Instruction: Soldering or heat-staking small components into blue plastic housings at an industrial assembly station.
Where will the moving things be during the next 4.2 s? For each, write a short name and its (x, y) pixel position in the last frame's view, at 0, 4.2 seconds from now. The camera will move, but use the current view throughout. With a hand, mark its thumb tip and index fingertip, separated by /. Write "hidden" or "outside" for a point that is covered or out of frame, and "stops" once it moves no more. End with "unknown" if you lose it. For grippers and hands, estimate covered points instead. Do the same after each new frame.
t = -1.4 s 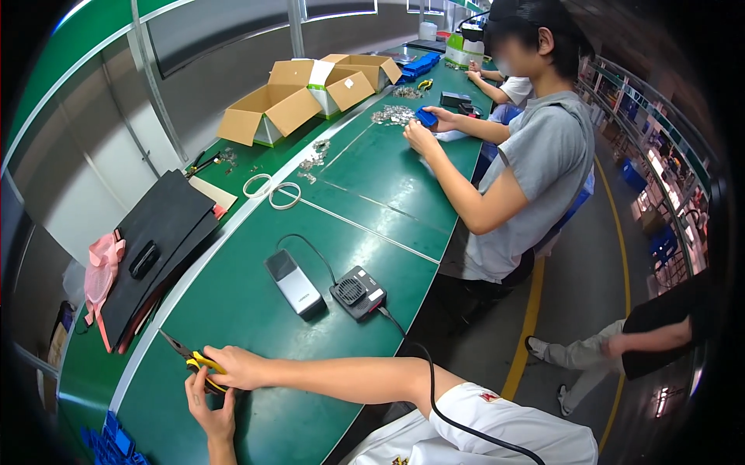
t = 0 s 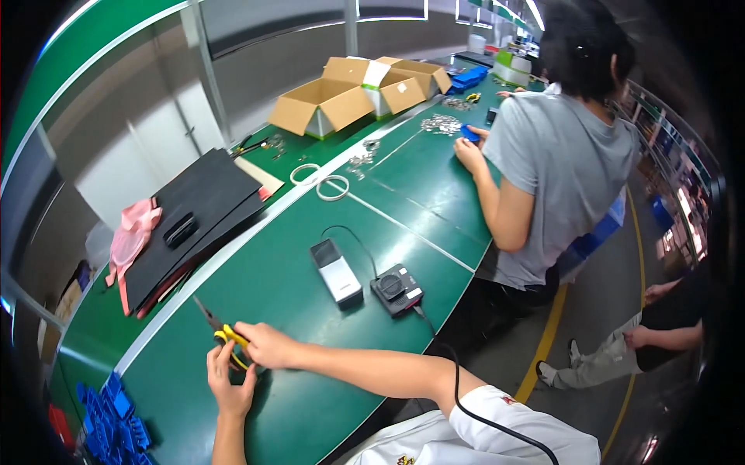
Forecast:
right hand: (244, 342)/(242, 336) (231, 358)/(217, 338)

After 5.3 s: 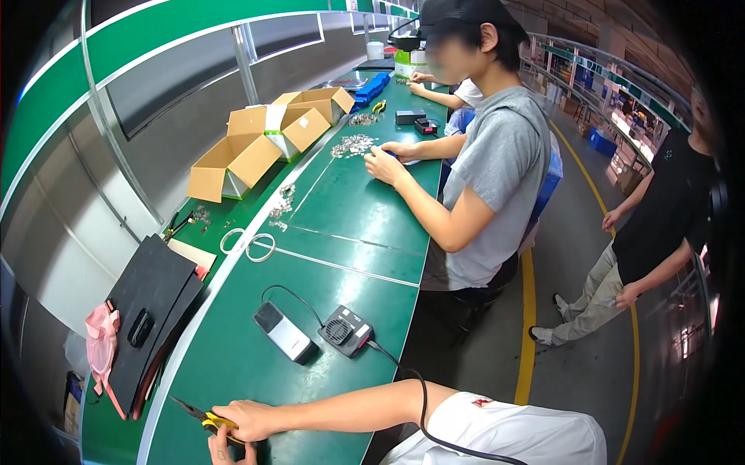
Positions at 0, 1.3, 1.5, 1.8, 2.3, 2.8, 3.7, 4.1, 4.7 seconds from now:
yellow and black needle-nose pliers: (211, 421) (213, 421) (215, 420) (214, 418) (207, 417) (207, 399) (215, 395) (242, 457) (245, 453)
blue plastic battery housing: hidden hidden (388, 152) (388, 152) (388, 152) (316, 298) (183, 451) outside outside
left hand: (247, 440)/(228, 427) (249, 439)/(229, 426) (248, 438)/(229, 426) (247, 436)/(229, 424) (251, 439)/(193, 424) (324, 301)/(314, 293) (194, 446)/(168, 436) outside outside
right hand: (229, 430)/(226, 422) (232, 424)/(227, 422) (230, 429)/(226, 422) (230, 428)/(226, 420) (214, 440)/(220, 423) (222, 421)/(213, 415) (223, 416)/(216, 411) outside outside/(248, 462)

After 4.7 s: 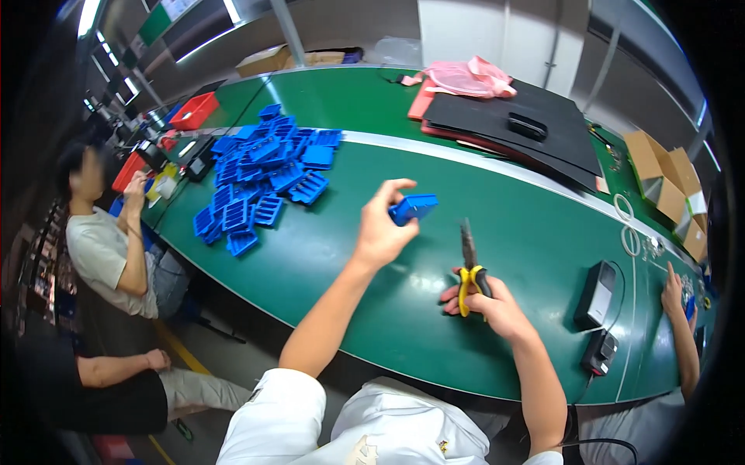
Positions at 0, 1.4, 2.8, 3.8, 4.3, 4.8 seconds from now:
yellow and black needle-nose pliers: (471, 272) (460, 274) (451, 287) (441, 293) stops
blue plastic battery housing: (413, 209) (425, 223) (427, 231) (430, 231) (431, 230) (423, 222)
left hand: (412, 219)/(411, 193) (437, 232)/(441, 211) (439, 238)/(445, 216) unknown
right hand: (468, 301)/(454, 272) (451, 297)/(451, 292) (451, 310)/(453, 309) (445, 324)/(435, 310) (446, 320)/(441, 311) (449, 323)/(443, 310)

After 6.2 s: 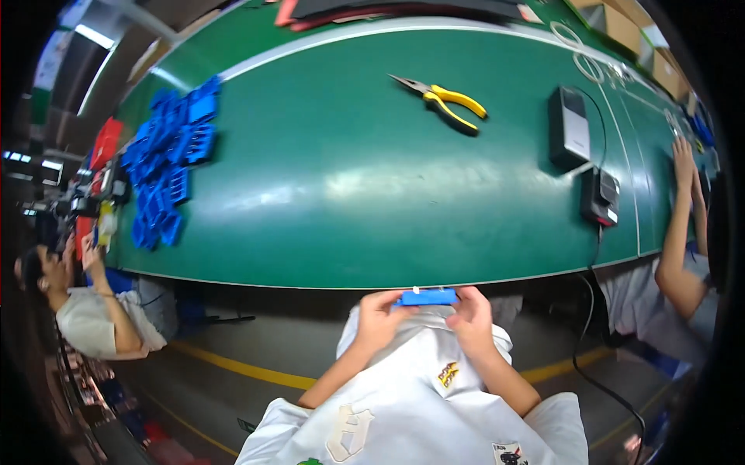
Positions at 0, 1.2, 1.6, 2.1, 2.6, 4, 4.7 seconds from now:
blue plastic battery housing: (427, 298) (430, 317) (435, 314) (437, 324) (438, 320) (431, 306) (431, 309)
left hand: (415, 310)/(416, 295) (410, 327)/(417, 302) (424, 314)/(430, 304) (426, 318)/(433, 313) (439, 314)/(439, 303) (421, 304)/(420, 285) (412, 312)/(427, 293)
right hand: (444, 319)/(447, 283) (440, 314)/(432, 299) (451, 310)/(440, 296) (449, 319)/(441, 304) (464, 309)/(450, 301) (426, 321)/(430, 290) (439, 311)/(429, 297)

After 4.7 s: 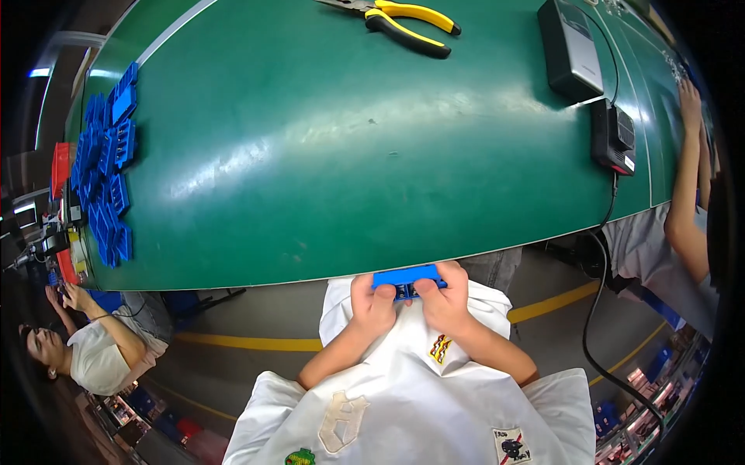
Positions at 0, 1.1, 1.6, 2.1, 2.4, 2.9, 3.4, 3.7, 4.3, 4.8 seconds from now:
blue plastic battery housing: (407, 281) (415, 299) (415, 293) (418, 299) (421, 310) (420, 296) (416, 311) (269, 280) (86, 195) hidden
left hand: (383, 292)/(401, 259) (400, 308)/(416, 270) (388, 300)/(411, 282) (395, 298)/(412, 292) (397, 301)/(413, 296) (404, 285)/(415, 289) (380, 318)/(380, 301) (256, 298)/(241, 290) (85, 203)/(91, 208) (85, 164)/(83, 162)
right hand: (416, 286)/(403, 266) (415, 298)/(410, 292) (418, 288)/(413, 277) (421, 297)/(419, 281) (422, 301)/(421, 298) (420, 289)/(417, 286) (406, 337)/(402, 295) (390, 280)/(369, 242) (400, 241)/(397, 241) (414, 157)/(415, 143)

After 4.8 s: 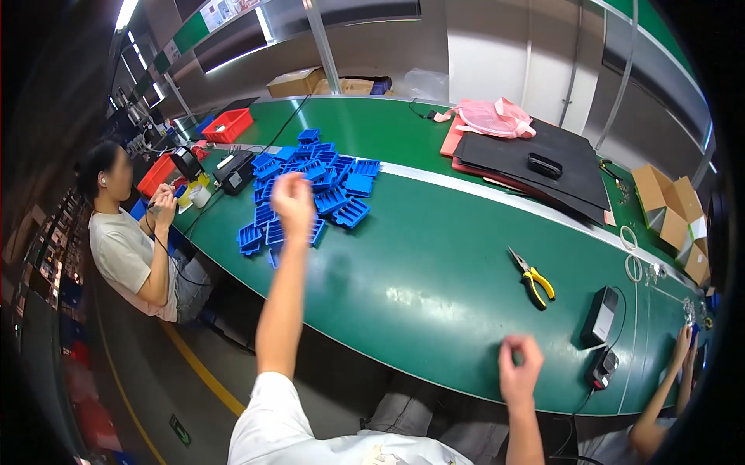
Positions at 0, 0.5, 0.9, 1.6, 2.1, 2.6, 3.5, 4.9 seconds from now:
yellow and black needle-nose pliers: (531, 276) (529, 267) (533, 256) (545, 250) (541, 247) (545, 245) (547, 246) (535, 237)
blue plastic battery housing: hidden hidden (692, 329) (692, 329) hidden hidden hidden (631, 345)
left hand: (307, 183)/(306, 179) (497, 244)/(500, 243) (483, 239)/(487, 239) (484, 244)/(487, 245) (482, 243)/(485, 244) (483, 244)/(487, 246) (482, 242)/(485, 244) (620, 356)/(634, 333)
right hand: (505, 348)/(510, 341) (524, 278)/(537, 268) (522, 258)/(530, 265) (535, 257)/(534, 266) (531, 254)/(529, 263) (535, 250)/(526, 254) (535, 254)/(524, 263) (527, 242)/(517, 244)

